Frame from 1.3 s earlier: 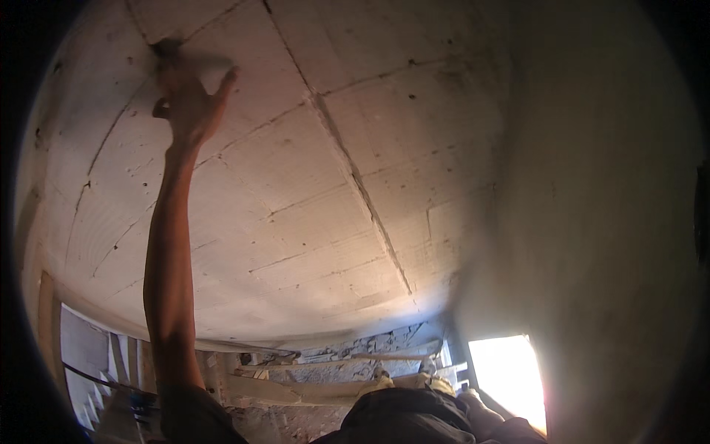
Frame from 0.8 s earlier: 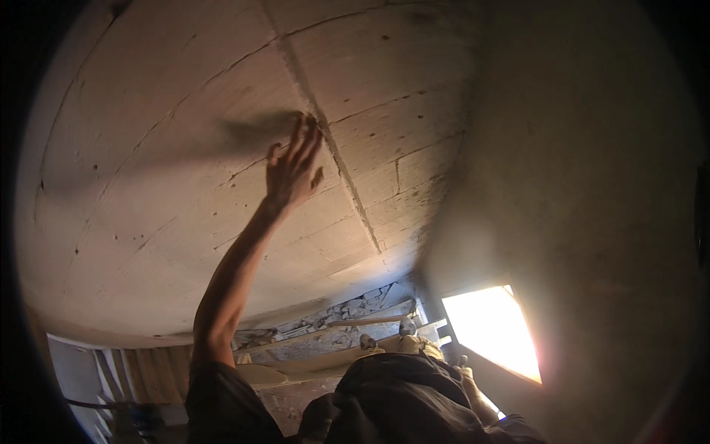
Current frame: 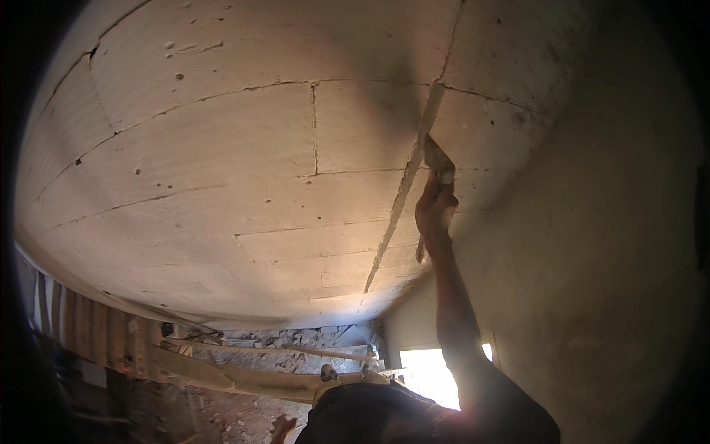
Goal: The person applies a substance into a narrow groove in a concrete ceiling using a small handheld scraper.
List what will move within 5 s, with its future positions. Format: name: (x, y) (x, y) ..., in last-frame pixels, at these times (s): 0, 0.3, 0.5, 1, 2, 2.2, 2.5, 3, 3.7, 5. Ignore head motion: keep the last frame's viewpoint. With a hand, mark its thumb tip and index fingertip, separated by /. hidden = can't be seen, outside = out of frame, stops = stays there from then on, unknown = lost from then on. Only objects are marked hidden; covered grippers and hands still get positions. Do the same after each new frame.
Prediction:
metal scraper with wooden handle: (440, 173) (434, 170) (432, 175) (429, 174) (417, 174) (429, 178) (430, 174) (432, 176) (420, 181) (418, 344)
left hand: (297, 415)/(289, 416) (301, 417)/(295, 416) (296, 397)/(290, 396) (299, 409)/(289, 405) (302, 404)/(292, 400) (306, 414)/(298, 409) (310, 413)/(300, 408) (300, 411)/(289, 405) (307, 416)/(296, 406) (311, 391)/(308, 387)
right hand: (433, 182)/(436, 179) (430, 173)/(430, 172) (428, 178)/(428, 177) (426, 173)/(419, 178) (411, 176)/(414, 174) (417, 179)/(415, 177) (424, 174)/(418, 173) (420, 177)/(418, 175) (416, 181)/(412, 184) (411, 343)/(418, 348)

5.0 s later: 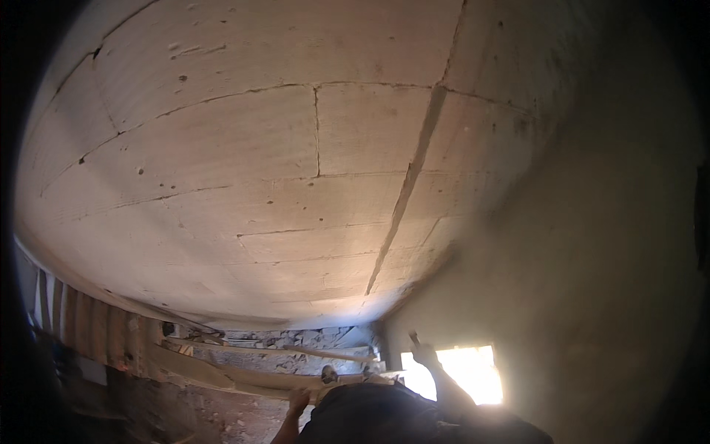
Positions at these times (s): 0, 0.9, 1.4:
metal scraper with wooden handle: (416, 342) (412, 408) (459, 297)
left hand: (310, 390)/(306, 387) (406, 199)/(423, 166) (369, 322)/(370, 298)
right hand: (409, 342)/(416, 346) (414, 411)/(412, 419) (451, 318)/(448, 311)

